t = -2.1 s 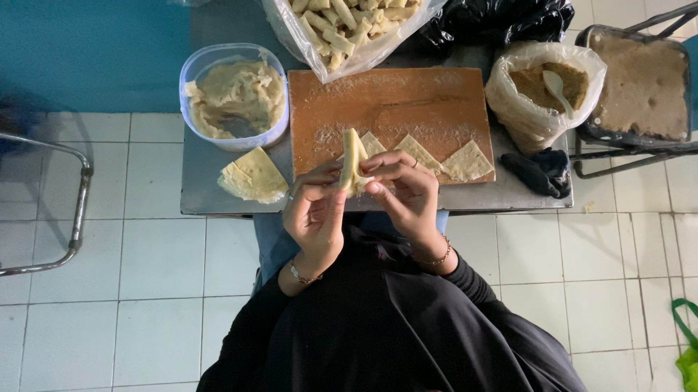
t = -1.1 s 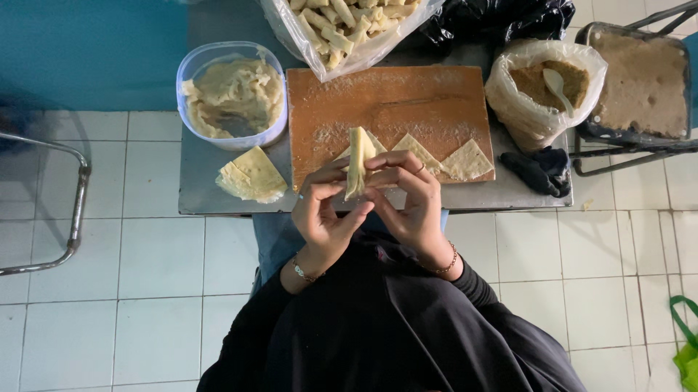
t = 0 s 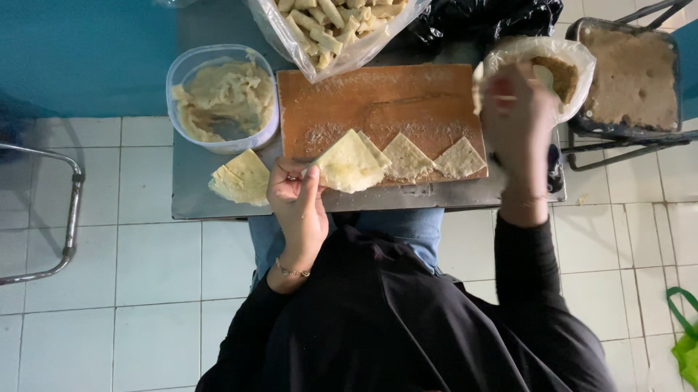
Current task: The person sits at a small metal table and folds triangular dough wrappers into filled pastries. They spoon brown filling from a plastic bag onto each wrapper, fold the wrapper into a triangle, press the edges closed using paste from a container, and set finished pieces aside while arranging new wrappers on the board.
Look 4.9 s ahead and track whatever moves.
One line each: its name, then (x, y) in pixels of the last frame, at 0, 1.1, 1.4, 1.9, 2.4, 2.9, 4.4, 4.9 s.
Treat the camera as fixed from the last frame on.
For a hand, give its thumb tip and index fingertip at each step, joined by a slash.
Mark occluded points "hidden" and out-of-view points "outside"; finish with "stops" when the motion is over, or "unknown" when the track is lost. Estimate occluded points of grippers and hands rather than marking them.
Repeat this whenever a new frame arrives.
stack of dough wrappers: (348, 164) (359, 159) (361, 163) (360, 164) (356, 160) (352, 156) (333, 153) (335, 152)
triangular dough wrapper: (480, 87) (439, 100) stops
triangular dough wrapper: hidden hidden hidden hidden hidden hidden (456, 89) (390, 95)
left hand: (314, 168)/(304, 172) (354, 185)/(348, 189) (348, 185)/(343, 187) (330, 177)/(326, 178) (327, 169)/(323, 172) (324, 168)/(320, 170) (297, 167)/(293, 170) (305, 166)/(301, 169)
right hand: (495, 84)/(491, 82) (361, 188)/(371, 165) (385, 165)/(387, 159) (400, 155)/(394, 153) (439, 157)/(448, 155) unknown

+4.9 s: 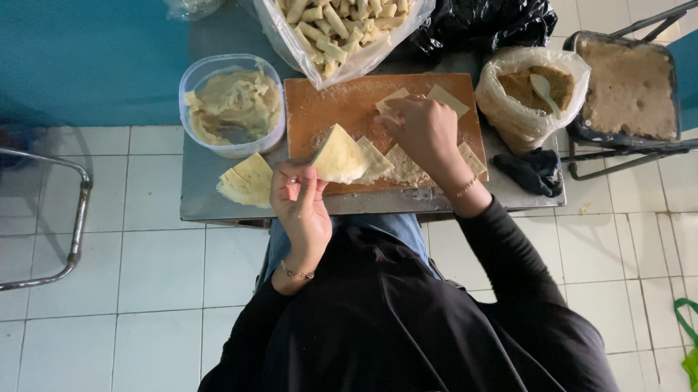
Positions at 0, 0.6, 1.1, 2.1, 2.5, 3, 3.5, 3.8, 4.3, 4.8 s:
stack of dough wrappers: (339, 157) (344, 156) (347, 168) (296, 147) (308, 146) (331, 154) (338, 155) (342, 161) (350, 164) (346, 167)
triangular dough wrapper: hidden hidden (361, 164) (351, 98) (347, 105) (354, 106) stops
left hand: (310, 170)/(306, 173) (346, 186)/(333, 169) (340, 183)/(321, 159) (277, 165)/(252, 149) (293, 164)/(270, 149) (328, 180)/(310, 157) (337, 187)/(331, 173) (335, 186)/(330, 173) (352, 189)/(335, 161) (340, 183)/(327, 161)
right hand: (379, 114)/(384, 104) (357, 178)/(356, 166) (375, 161)/(370, 158) (364, 105)/(362, 100) (353, 120)/(345, 106) (345, 175)/(347, 161) (353, 179)/(357, 166) (361, 179)/(355, 171) (360, 184)/(359, 176) (350, 202)/(355, 175)

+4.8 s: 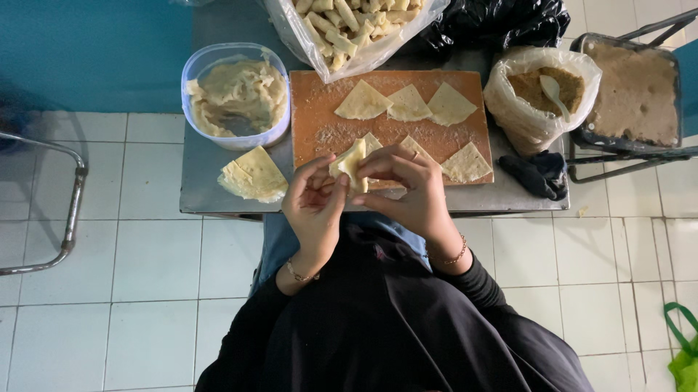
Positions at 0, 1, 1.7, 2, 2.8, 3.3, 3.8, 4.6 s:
stack of dough wrappers: (351, 163) (360, 169) (358, 169) (355, 169) (346, 174) (332, 165) (256, 156) (258, 174)
triangular dough wrapper: hidden hidden hidden hidden hidden (374, 159) (369, 200) (316, 154)
left hand: (345, 180)/(332, 156) (361, 184)/(349, 156) (360, 183)/(347, 152) (352, 174)/(337, 144) (348, 178)/(337, 156) (319, 163)/(302, 152) (237, 149)/(212, 142) (248, 173)/(233, 165)
right hand: (355, 199)/(360, 172) (368, 189)/(368, 177) (374, 174)/(376, 170) (382, 157)/(382, 156) (352, 198)/(357, 154) (394, 154)/(393, 143) (381, 190)/(378, 182) (322, 173)/(315, 166)

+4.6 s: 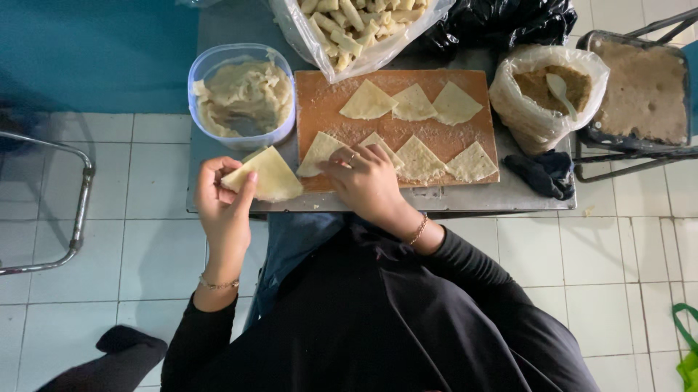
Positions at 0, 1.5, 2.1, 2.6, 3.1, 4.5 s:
stack of dough wrappers: (265, 175) (246, 174) stops
left hand: (254, 173)/(239, 166) (252, 146)/(196, 114) (327, 190)/(326, 172) stops
right hand: (328, 173)/(321, 166) (315, 110)/(293, 91) (329, 189)/(327, 156) (325, 190)/(323, 161) (328, 189)/(332, 161) (329, 198)/(331, 166)

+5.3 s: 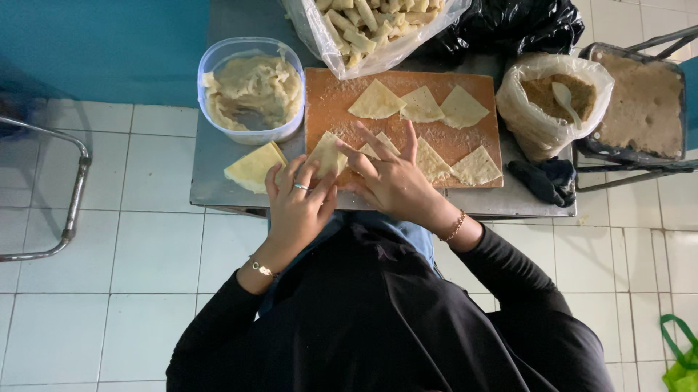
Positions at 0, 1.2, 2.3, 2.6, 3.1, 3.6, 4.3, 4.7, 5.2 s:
left hand: (333, 189)/(334, 171) (244, 146)/(228, 124) (227, 141)/(194, 90) (231, 144)/(200, 91) (231, 148)/(199, 95) (235, 145)/(201, 94) (237, 130)/(200, 96) (371, 190)/(376, 167) (369, 192)/(379, 169)
right hand: (348, 188)/(338, 148) (375, 183)/(382, 167) (279, 144)/(255, 114) (273, 141)/(248, 112) (259, 137)/(246, 97) (266, 138)/(254, 101) (412, 141)/(417, 127) (377, 190)/(386, 158) (390, 183)/(397, 151)

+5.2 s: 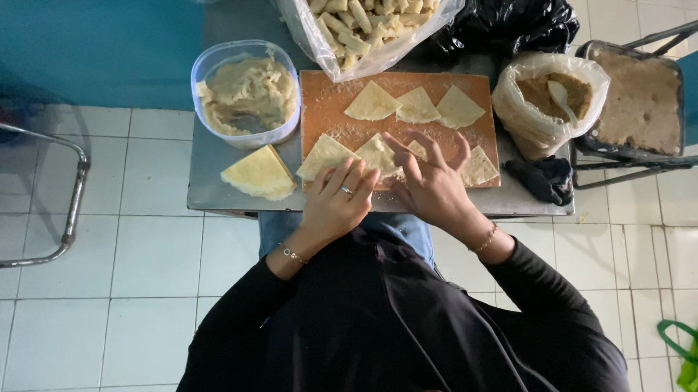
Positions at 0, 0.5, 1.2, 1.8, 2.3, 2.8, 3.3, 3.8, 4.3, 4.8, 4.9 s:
left hand: (366, 192)/(375, 170) (371, 194)/(373, 174) (392, 198)/(385, 173) (403, 200)/(411, 173) (402, 201)/(411, 175) (400, 199)/(410, 175) (405, 202)/(409, 176) (443, 204)/(437, 172) (453, 213)/(466, 176) (454, 211)/(469, 180) (452, 211)/(468, 182)
right hand: (386, 183)/(392, 153) (367, 203)/(375, 164) (431, 172)/(430, 140) (440, 178)/(440, 153) (412, 208)/(410, 165) (410, 196)/(424, 162) (395, 210)/(416, 170) (515, 169)/(487, 147) (464, 200)/(482, 176) (459, 200)/(471, 168) (454, 206)/(466, 181)

